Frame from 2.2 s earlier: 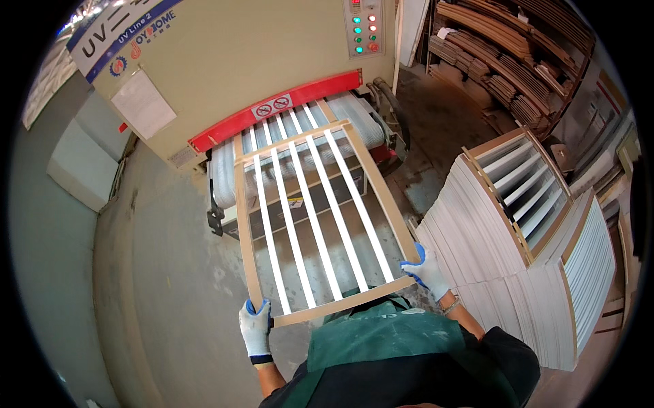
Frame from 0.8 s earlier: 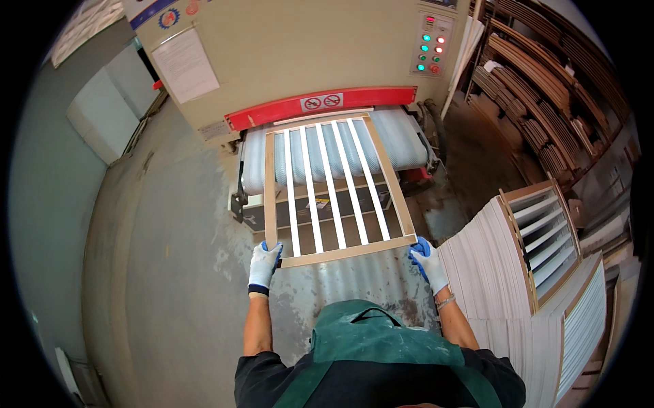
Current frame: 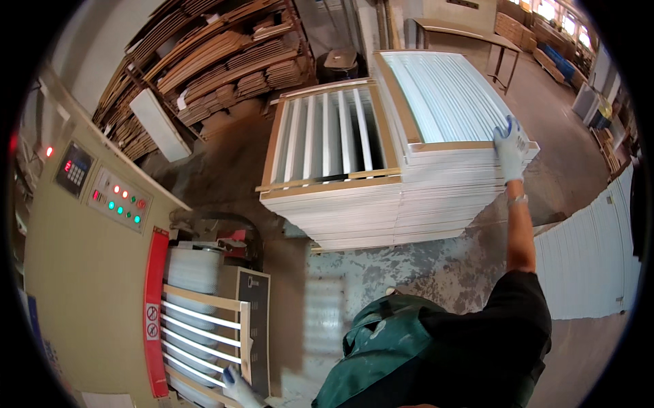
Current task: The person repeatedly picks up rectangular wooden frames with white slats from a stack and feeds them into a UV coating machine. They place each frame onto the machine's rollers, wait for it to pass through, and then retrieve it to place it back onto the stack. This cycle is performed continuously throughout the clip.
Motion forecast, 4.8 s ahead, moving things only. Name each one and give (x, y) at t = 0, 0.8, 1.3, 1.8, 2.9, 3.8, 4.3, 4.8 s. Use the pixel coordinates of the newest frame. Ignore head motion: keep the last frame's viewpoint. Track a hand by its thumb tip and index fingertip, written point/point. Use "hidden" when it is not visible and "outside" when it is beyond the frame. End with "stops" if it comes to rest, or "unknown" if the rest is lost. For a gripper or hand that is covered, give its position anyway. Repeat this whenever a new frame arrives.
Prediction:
wooden frame with white slats: (202, 342) (183, 336) (183, 336) (183, 336) (183, 336) hidden hidden hidden
wooden frame with white slats: (450, 99) (456, 126) (366, 173) (261, 307) (239, 341) (223, 337) (202, 327) (183, 327)
wooden frame with white slats: hidden hidden (450, 110) (450, 110) (450, 110) (450, 110) (465, 103) (456, 130)
left hand: (234, 362)/(232, 361) (372, 156)/(357, 155) (329, 268)/(321, 270) (309, 389)/(310, 392) (284, 400)/(287, 403) (248, 392)/(252, 395) (256, 322)/(251, 320) (355, 173)/(342, 163)
right hand: (500, 131)/(514, 119) (513, 198)/(523, 187) (477, 213)/(478, 198) (357, 264)/(349, 241) (293, 296)/(285, 275) (401, 211)/(401, 192) (525, 133)/(533, 132) (521, 196)/(531, 184)

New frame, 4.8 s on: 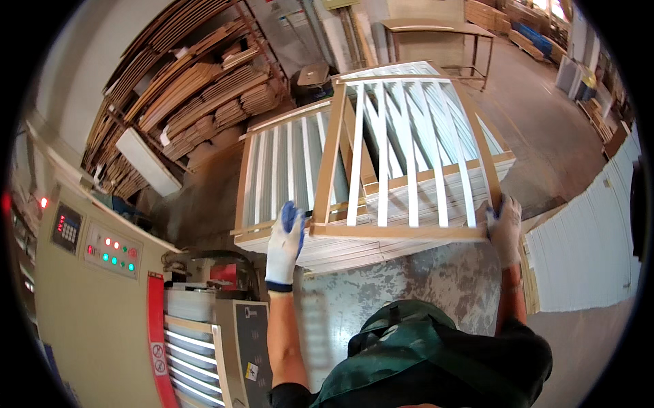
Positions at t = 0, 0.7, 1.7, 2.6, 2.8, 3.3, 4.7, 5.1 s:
wooden frame with white slats: (407, 153) (296, 245) (251, 392) (229, 379) (229, 375) (215, 374) (179, 368) (179, 368)
wooden frame with white slats: hidden (370, 184) (370, 184) (370, 184) (370, 184) (384, 146) (319, 201) (236, 321)
left hand: (301, 220)/(291, 209) (288, 334)/(285, 335) outside outside outside outside (304, 288)/(298, 291) (294, 390)/(298, 394)
right hand: (491, 209)/(501, 193) (423, 243)/(426, 229) (303, 343)/(298, 329) (287, 335)/(282, 323) (303, 323)/(298, 308) (414, 197)/(422, 168) (453, 219)/(452, 205) (346, 270)/(337, 254)

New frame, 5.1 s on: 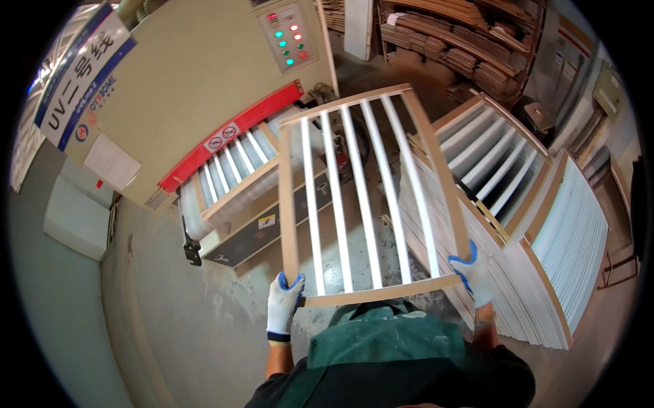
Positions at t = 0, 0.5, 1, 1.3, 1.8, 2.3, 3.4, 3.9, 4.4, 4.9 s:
wooden frame with white slats: (366, 194) (276, 230) (266, 221) (262, 214) (257, 202) (259, 192) hidden (244, 154) stops
wooden frame with white slats: (570, 240) (570, 240) (570, 240) (570, 240) (570, 240) (570, 240) (564, 266) (516, 229) (335, 203) (265, 238)
left hand: (303, 277)/(298, 283) (261, 317)/(261, 324) (253, 303)/(251, 309) (243, 291)/(244, 297) (240, 273)/(235, 279) (227, 248)/(227, 253) (503, 216)/(496, 211) (412, 223)/(406, 219) (273, 287)/(267, 284) (244, 325)/(239, 327)
right hand: (450, 259)/(457, 243) (377, 253)/(380, 237) (357, 240)/(360, 231) (346, 231)/(350, 223) (351, 224)/(352, 219) (409, 241)/(419, 225) (526, 348)/(532, 356) (502, 332)/(515, 327) (426, 270)/(433, 255) (357, 268)/(361, 255)

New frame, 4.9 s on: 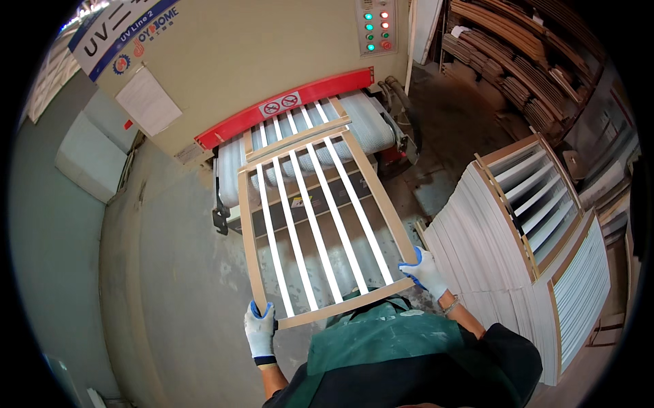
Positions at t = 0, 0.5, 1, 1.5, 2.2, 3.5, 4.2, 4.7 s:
wooden frame with white slats: (319, 222) (307, 206) (304, 189) (297, 178) (395, 206) (290, 130) stops
wooden frame with white slats: (579, 291) (579, 291) (579, 291) (579, 291) (573, 296) (513, 252) (336, 216) (317, 201)
left hand: (271, 306)/(264, 307) (265, 280)/(259, 280) (261, 258)/(257, 259) (252, 231)/(251, 235) (432, 226)/(433, 222) (442, 266)/(432, 262) (283, 301)/(276, 306) (271, 278)/(265, 283)
right hand: (400, 267)/(404, 254) (388, 243)/(393, 233) (375, 222)/(385, 209) (412, 253)/(425, 239) (560, 371)/(561, 380) (509, 353)/(518, 347) (420, 263)/(424, 252) (397, 242)/(406, 227)

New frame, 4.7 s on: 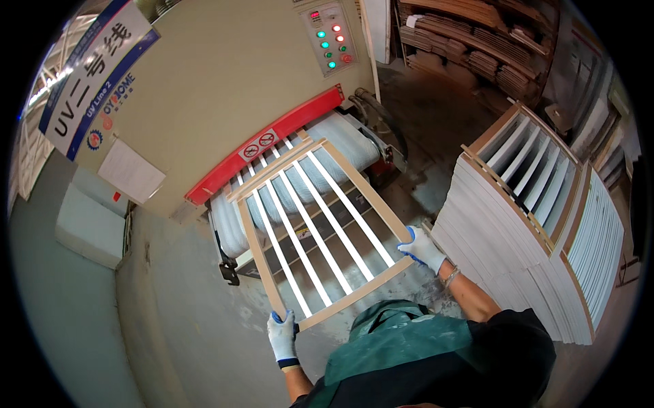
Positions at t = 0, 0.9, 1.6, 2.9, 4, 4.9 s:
wooden frame with white slats: (315, 230) (301, 211) (276, 172) (276, 172) (276, 172) hidden
wooden frame with white slats: (600, 245) (600, 245) (595, 254) (468, 205) (311, 243) (300, 218)
left hand: (291, 312)/(287, 318) (275, 276)/(275, 278) (438, 253)/(437, 245) (389, 283)/(382, 285) (290, 328)/(289, 336) (272, 290)/(274, 299)
right hand: (398, 247)/(403, 231) (453, 261)/(458, 248) (592, 323)/(593, 332) (519, 291)/(524, 278) (397, 261)/(401, 251) (410, 254)/(415, 240)

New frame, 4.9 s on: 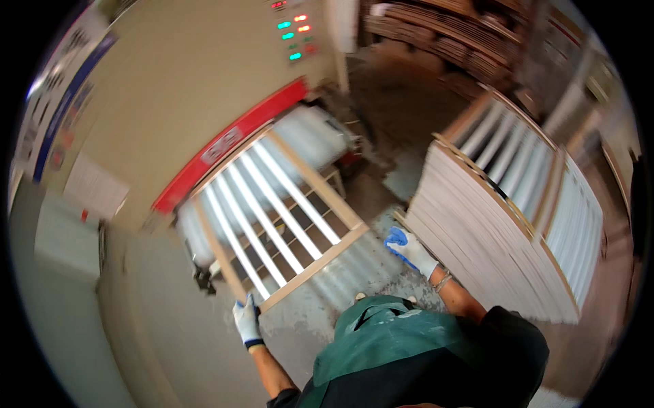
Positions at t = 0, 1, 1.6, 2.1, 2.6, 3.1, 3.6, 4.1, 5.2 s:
wooden frame with white slats: (271, 216) (239, 171) (239, 171) (239, 171) (239, 171) (239, 171) (239, 171) hidden hidden
wooden frame with white slats: (572, 226) (570, 240) (563, 258) (476, 197) (332, 244) (299, 243) (278, 225) (289, 207) (343, 203)
left hand: (250, 294)/(253, 303) (450, 250)/(448, 241) (499, 244)/(494, 239) (386, 270)/(382, 277) (299, 339)/(307, 349) (282, 333)/(286, 340) (268, 308)/(272, 317) (259, 286)/(261, 296) (461, 251)/(456, 247)
right hand: (387, 245)/(390, 230) (571, 309)/(576, 314) (534, 345)/(536, 344) (511, 283)/(520, 273) (421, 258)/(427, 235) (386, 251)/(391, 230) (374, 229)/(378, 213) (423, 259)/(429, 245) (573, 307)/(576, 310)

